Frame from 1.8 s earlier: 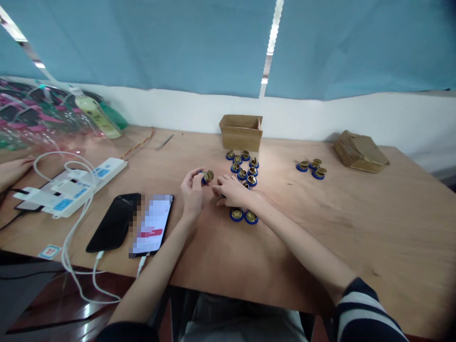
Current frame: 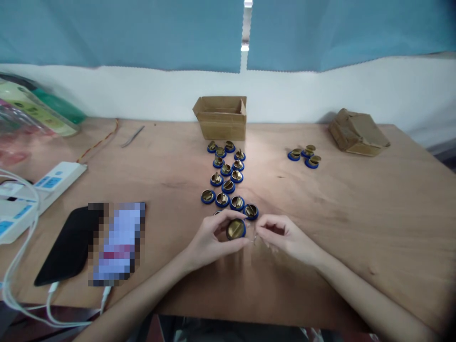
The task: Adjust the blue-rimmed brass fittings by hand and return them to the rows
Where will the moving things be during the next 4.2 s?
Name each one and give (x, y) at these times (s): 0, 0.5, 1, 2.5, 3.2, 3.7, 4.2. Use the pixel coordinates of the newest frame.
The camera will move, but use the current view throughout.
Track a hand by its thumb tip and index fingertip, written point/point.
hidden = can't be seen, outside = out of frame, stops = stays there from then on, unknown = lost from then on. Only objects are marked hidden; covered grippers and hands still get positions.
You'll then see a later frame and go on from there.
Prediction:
blue-rimmed brass fitting: (236, 229) (233, 235) (233, 238) (243, 237) (245, 244) (245, 243) (248, 249)
left hand: (247, 242)/(245, 220) (251, 235)/(252, 242) (247, 240)/(249, 238) (255, 251)/(248, 226) (259, 259)/(251, 232) (256, 255)/(250, 233) (253, 257)/(249, 244)
right hand: (255, 230)/(259, 240) (257, 226)/(254, 235) (254, 243)/(249, 245) (253, 241)/(258, 248) (256, 245)/(264, 251) (254, 246)/(260, 253) (254, 253)/(251, 258)

